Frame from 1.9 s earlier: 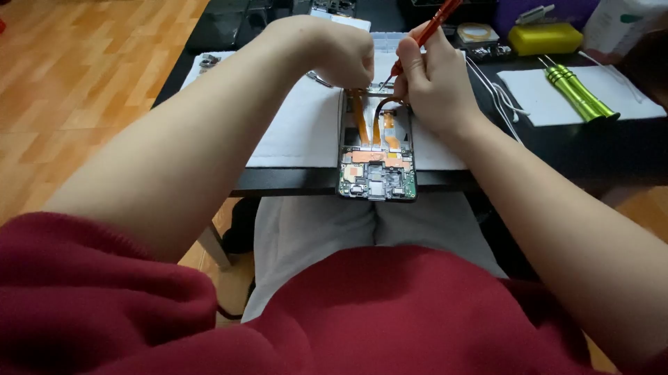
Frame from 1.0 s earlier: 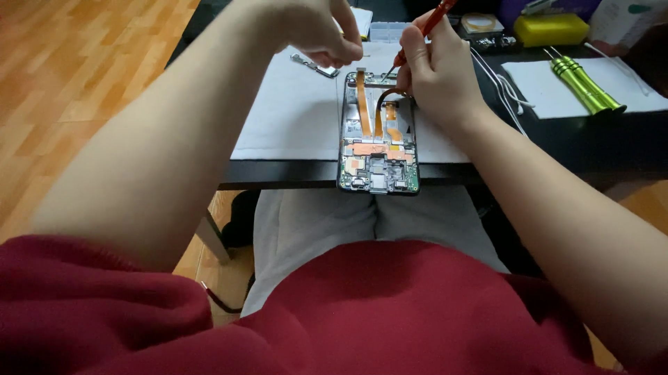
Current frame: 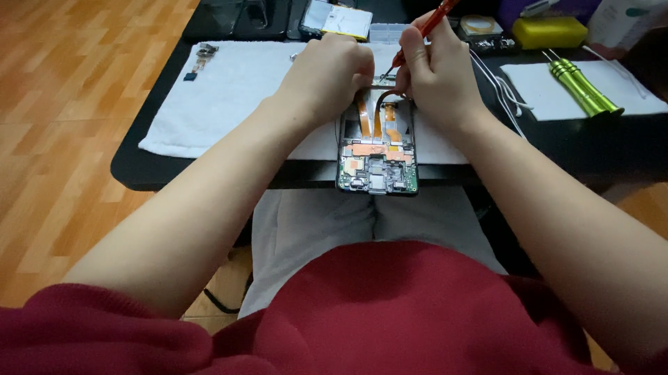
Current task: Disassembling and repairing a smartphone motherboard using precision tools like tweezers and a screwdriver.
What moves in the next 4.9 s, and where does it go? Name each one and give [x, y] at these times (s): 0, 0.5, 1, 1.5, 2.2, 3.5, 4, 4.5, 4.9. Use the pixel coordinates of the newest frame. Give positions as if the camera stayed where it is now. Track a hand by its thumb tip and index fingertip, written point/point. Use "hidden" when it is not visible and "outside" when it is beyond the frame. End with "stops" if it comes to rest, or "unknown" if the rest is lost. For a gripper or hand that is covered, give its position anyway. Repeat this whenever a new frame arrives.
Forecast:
right hand: [404, 30]/[406, 41] [405, 30]/[406, 41] [403, 32]/[403, 41] [400, 33]/[403, 41] [395, 35]/[398, 43] [396, 34]/[399, 42] [395, 35]/[397, 45] [391, 38]/[396, 46] [396, 33]/[400, 44]

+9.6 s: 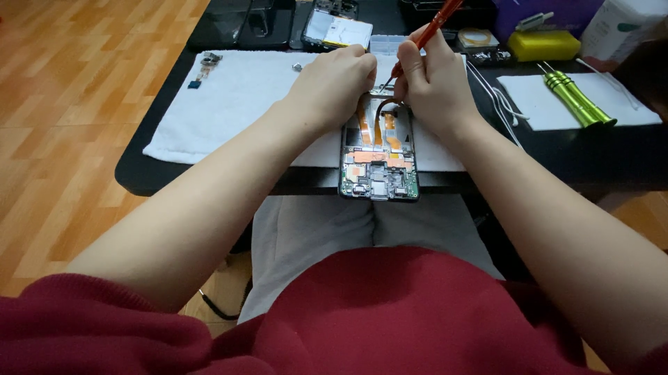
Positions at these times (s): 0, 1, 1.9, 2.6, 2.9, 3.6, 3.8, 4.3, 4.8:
left hand: [355, 87]/[361, 87] [359, 84]/[364, 85] [365, 76]/[363, 83] stops

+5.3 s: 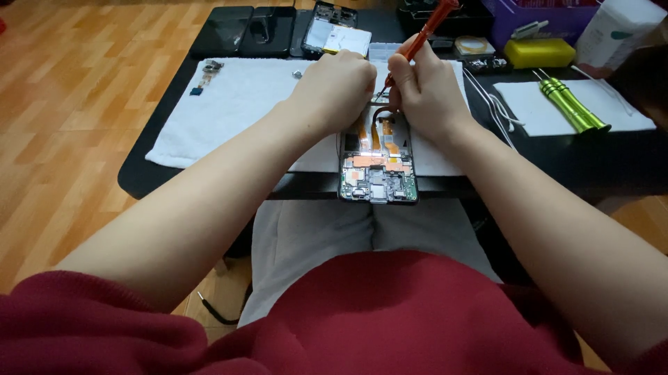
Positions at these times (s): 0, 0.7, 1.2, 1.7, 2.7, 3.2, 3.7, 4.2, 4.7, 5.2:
left hand: [365, 83]/[363, 93] [365, 80]/[363, 92] [366, 81]/[363, 92] [364, 84]/[363, 96] [364, 84]/[363, 96] [364, 85]/[363, 96] [366, 97]/[372, 110] [352, 100]/[369, 114] stops

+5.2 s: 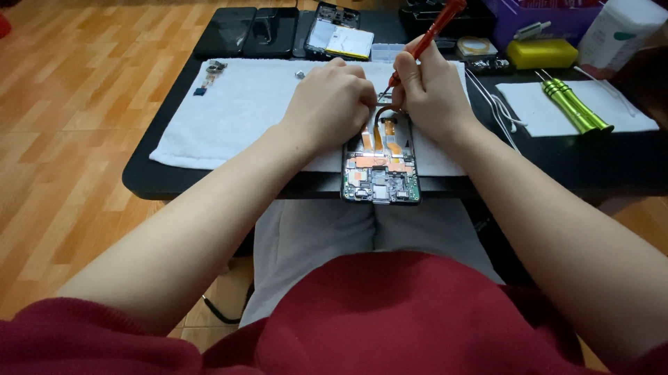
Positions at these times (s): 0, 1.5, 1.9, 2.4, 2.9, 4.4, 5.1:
red precision screwdriver: [422, 47] [420, 49] [420, 50] [419, 51] [421, 49] [428, 45] [427, 104]
left hand: [357, 102]/[371, 112] [362, 101]/[374, 108] [363, 100]/[364, 98] [359, 101]/[358, 103] [369, 99]/[369, 100] [363, 98]/[365, 112] [351, 81]/[356, 83]
right hand: [398, 53]/[400, 65] [397, 55]/[397, 65] [397, 55]/[397, 66] [397, 54]/[398, 67] [397, 56]/[398, 65] [402, 54]/[402, 64] [433, 92]/[408, 88]

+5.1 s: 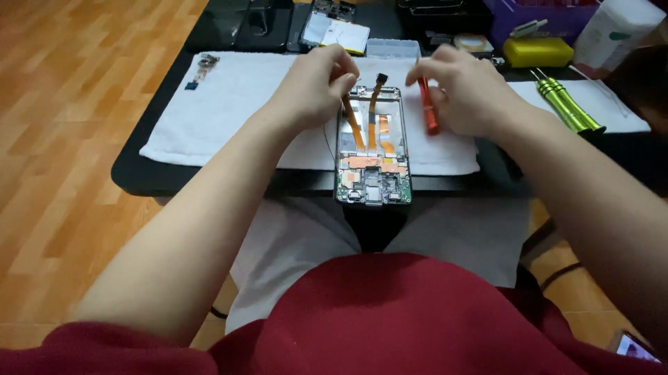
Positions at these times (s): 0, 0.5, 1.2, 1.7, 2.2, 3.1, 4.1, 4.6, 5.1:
red precision screwdriver: [427, 102] [425, 119] [425, 119] [425, 119] [425, 119] [425, 119] [425, 119] [425, 119] hidden
small green circuit board: [376, 93] [376, 93] [376, 93] [376, 93] [378, 94] [381, 93] [395, 39] [391, 44] [398, 67]
left hand: [350, 77]/[355, 78] [342, 67]/[347, 79] [339, 80]/[345, 90] [341, 79]/[346, 89] [340, 78]/[348, 85] [335, 77]/[342, 83] [333, 75]/[337, 82] [366, 62]/[373, 72] [379, 59]/[389, 83]
right hand: [434, 89]/[408, 85] [389, 105]/[377, 88] [384, 105]/[385, 88] [397, 104]/[397, 101] [399, 101]/[394, 104] [398, 89]/[390, 87] [421, 61]/[409, 50] [399, 61]/[397, 52] [405, 90]/[399, 73]

